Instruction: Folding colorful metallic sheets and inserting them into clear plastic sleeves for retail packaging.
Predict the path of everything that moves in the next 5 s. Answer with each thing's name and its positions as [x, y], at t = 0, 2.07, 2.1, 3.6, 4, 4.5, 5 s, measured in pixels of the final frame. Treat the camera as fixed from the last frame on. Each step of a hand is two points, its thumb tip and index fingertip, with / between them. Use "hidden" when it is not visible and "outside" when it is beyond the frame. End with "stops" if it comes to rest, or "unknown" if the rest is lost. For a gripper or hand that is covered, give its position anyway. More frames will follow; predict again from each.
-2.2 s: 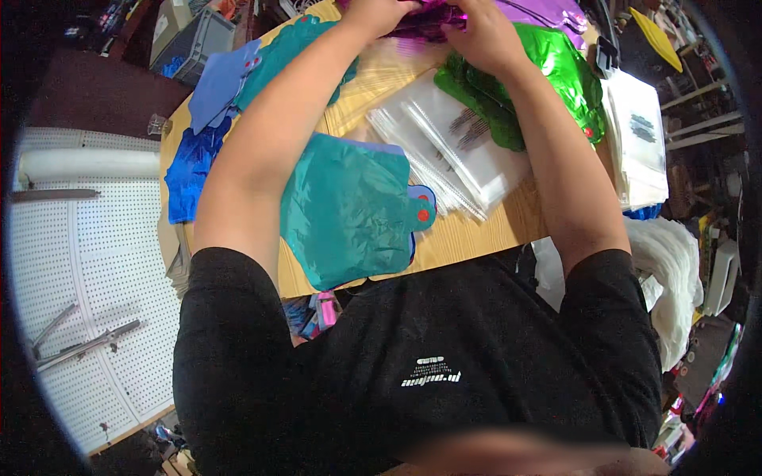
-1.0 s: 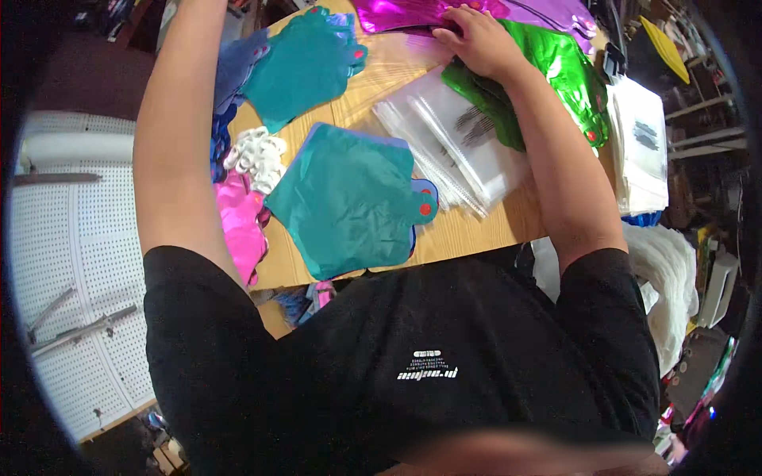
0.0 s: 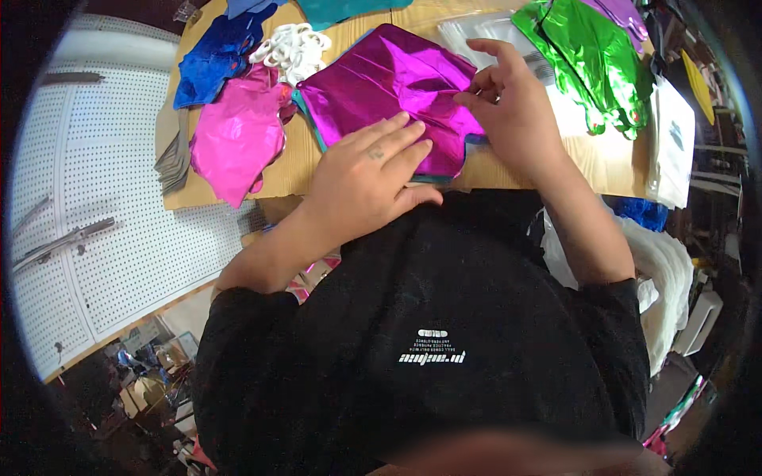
magenta foil sheet: [387, 101] [400, 121] stops
purple foil sheet: [621, 14] [614, 3] [612, 1] outside outside [593, 1] [600, 6]
left hand: [429, 185]/[423, 144] outside outside outside outside outside outside
right hand: [463, 96]/[474, 49] [629, 15]/[636, 25] [627, 15]/[635, 24] [605, 15]/[623, 17] [601, 12]/[621, 2] [605, 14]/[625, 24] [607, 13]/[627, 19]

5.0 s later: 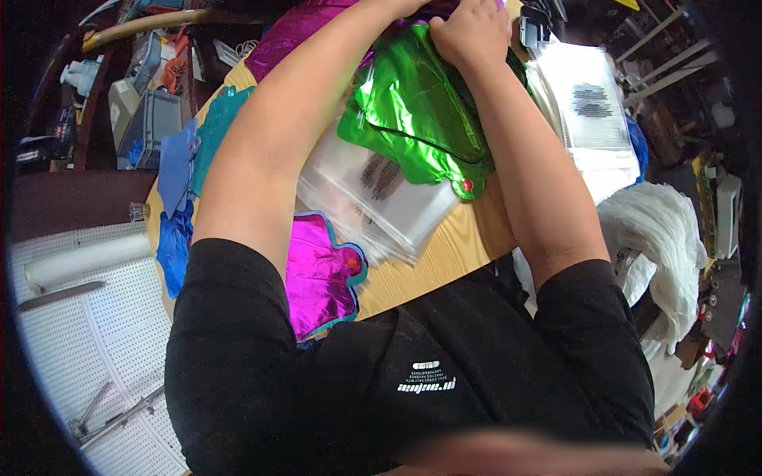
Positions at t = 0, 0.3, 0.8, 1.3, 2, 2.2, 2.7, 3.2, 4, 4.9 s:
purple foil sheet: [435, 7] [441, 6] [429, 8] [403, 2] [214, 83] [254, 147] [301, 248] [293, 264] [311, 273] [311, 273]
green foil sheet: [417, 107] [417, 107] [417, 107] [417, 107] [417, 107] [417, 107] [417, 107] [417, 107] [417, 107] [449, 123]
left hand: outside outside outside outside [173, 47]/[171, 49] [235, 204]/[225, 194] [305, 306]/[302, 295] [297, 326]/[294, 321] [356, 202]/[358, 180] [419, 96]/[426, 85]
right hand: [440, 16]/[465, 1] [437, 16]/[462, 2] [426, 25]/[450, 18] [434, 16]/[456, 0] outside outside/[353, 31] [327, 245]/[305, 196] [327, 253]/[305, 217] [411, 217]/[429, 204] [474, 160]/[487, 134]

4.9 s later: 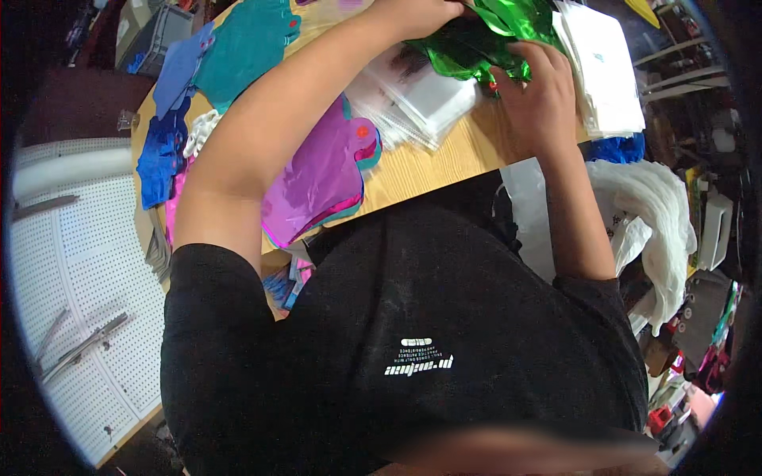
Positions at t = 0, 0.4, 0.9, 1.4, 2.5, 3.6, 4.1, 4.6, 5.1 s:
green foil sheet: [482, 33] [441, 29] [365, 78] [285, 148] [287, 158] stops
stack of multicolored foil sheets: [318, 176] [318, 176] [318, 176] [318, 176] [295, 159] [304, 165] [309, 166] [310, 160] [308, 157]
left hand: [459, 5]/outside outside outside [313, 190]/[310, 173] [338, 198]/[322, 187] [330, 203]/[326, 176] [315, 193]/[306, 187] [332, 201]/[320, 178] [318, 194]/[311, 190]
right hand: [502, 68]/[517, 46] [493, 65]/[509, 38] [507, 56]/[518, 33] [371, 119]/[369, 88] [379, 137]/[392, 119] [395, 140]/[396, 115] [378, 169]/[373, 155] [390, 160]/[385, 147] [378, 182]/[372, 161]

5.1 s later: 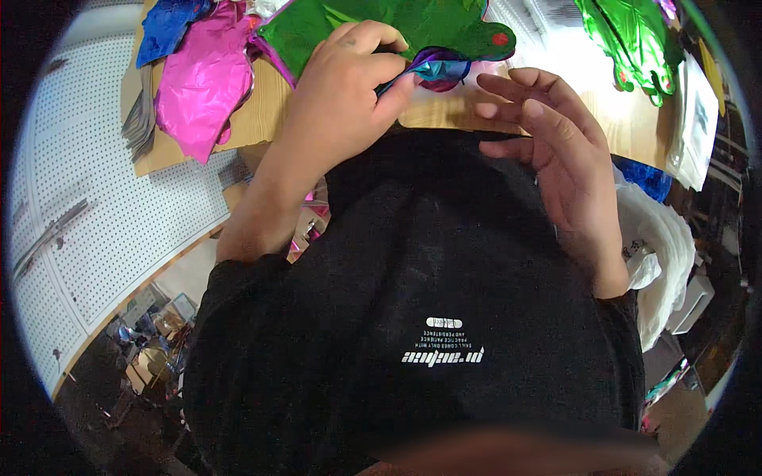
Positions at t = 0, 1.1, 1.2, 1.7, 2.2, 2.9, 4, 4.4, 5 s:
green foil sheet: [387, 21] [408, 43] [403, 55] [449, 42] [421, 66] [419, 66] stops
stack of multicolored foil sheets: [405, 33] [405, 42] [399, 54] [446, 41] [418, 66] [415, 66] [410, 66] [415, 70] [414, 71]
left hand: [410, 79]/[397, 72] [366, 59]/outside [322, 23]/outside [338, 35]/[335, 2] [309, 81]/[328, 21] [299, 73]/[318, 39] [302, 76]/[306, 55] [295, 74]/[299, 56] [295, 71]/[302, 53]
right hand: [532, 100]/[512, 73] [490, 49]/[490, 35] [497, 65]/[494, 49] [542, 65]/[538, 42] [535, 119]/[538, 17] [555, 93]/[534, 35] [528, 94]/[533, 38] [547, 98]/[536, 54] [540, 103]/[537, 58]

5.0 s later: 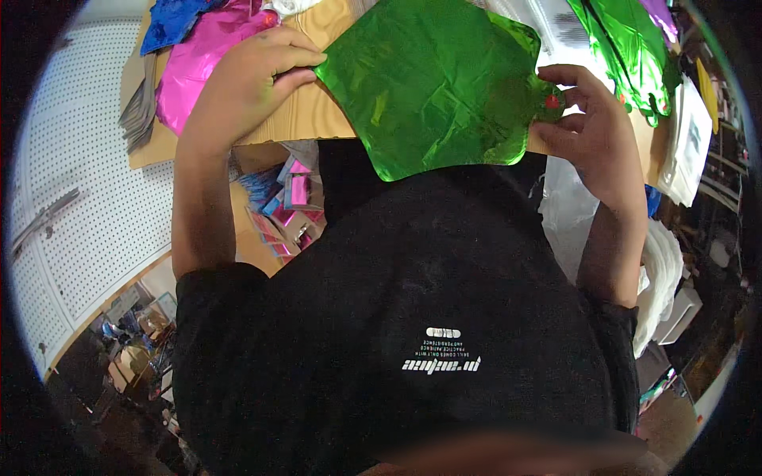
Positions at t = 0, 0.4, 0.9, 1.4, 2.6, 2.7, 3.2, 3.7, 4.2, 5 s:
green foil sheet: [431, 83] [430, 84] [431, 86] [437, 73] [431, 79] [429, 81] [430, 79] [430, 79] [423, 76] [414, 95]
stack of multicolored foil sheets: [431, 83] [430, 84] [431, 86] [437, 73] [431, 79] [429, 81] [430, 79] [430, 79] [423, 76] [413, 88]
left hand: [309, 73]/[317, 54] [309, 74]/[314, 58] [313, 77]/[321, 50] [322, 53]/[331, 28] [309, 65]/[316, 49] [308, 65]/[314, 51] [306, 67]/[310, 53] [380, 12]/outside [377, 27]/[367, 28] [362, 38]/[370, 27]
right hand: [546, 122]/[546, 79] [542, 125]/[542, 87] [544, 97]/[544, 83] [555, 78]/[558, 65] [546, 92]/[544, 69] [545, 92]/[542, 70] [543, 89]/[542, 69] [547, 86]/[549, 66] [538, 71]/[541, 44] [488, 54]/[468, 27]

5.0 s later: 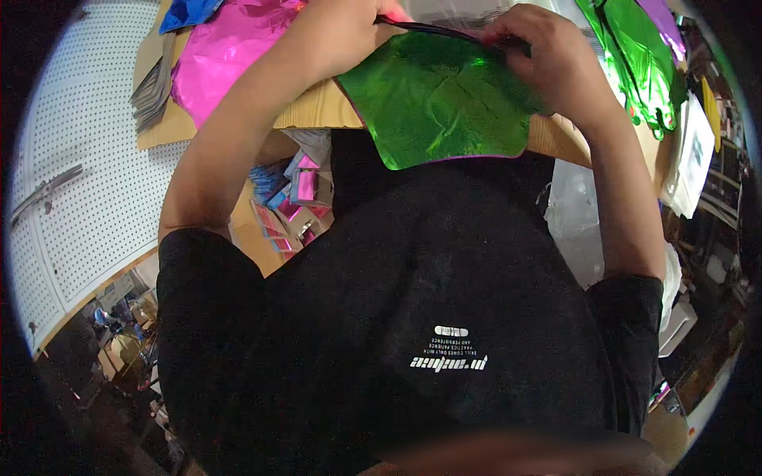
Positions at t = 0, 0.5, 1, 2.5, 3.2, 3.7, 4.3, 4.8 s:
green foil sheet: [441, 93] [439, 106] [440, 109] [413, 110] hidden hidden hidden hidden
stack of multicolored foil sheets: [441, 86] [439, 88] [441, 86] [436, 82] [439, 73] [446, 74] [437, 69] [458, 71]
left hand: [395, 33]/[403, 24] [374, 37]/[397, 28] [365, 41]/[378, 29] [410, 67]/[420, 61] [421, 61]/[426, 56] [420, 59]/[429, 54] [415, 54]/[390, 49] [457, 57]/outside
right hand: [514, 60]/[497, 33] [521, 71]/[500, 50] [526, 76]/[506, 55] [459, 132]/[431, 86] [476, 60]/[488, 58] [481, 70]/[500, 53] [487, 72]/[497, 65] [492, 72]/[499, 66]

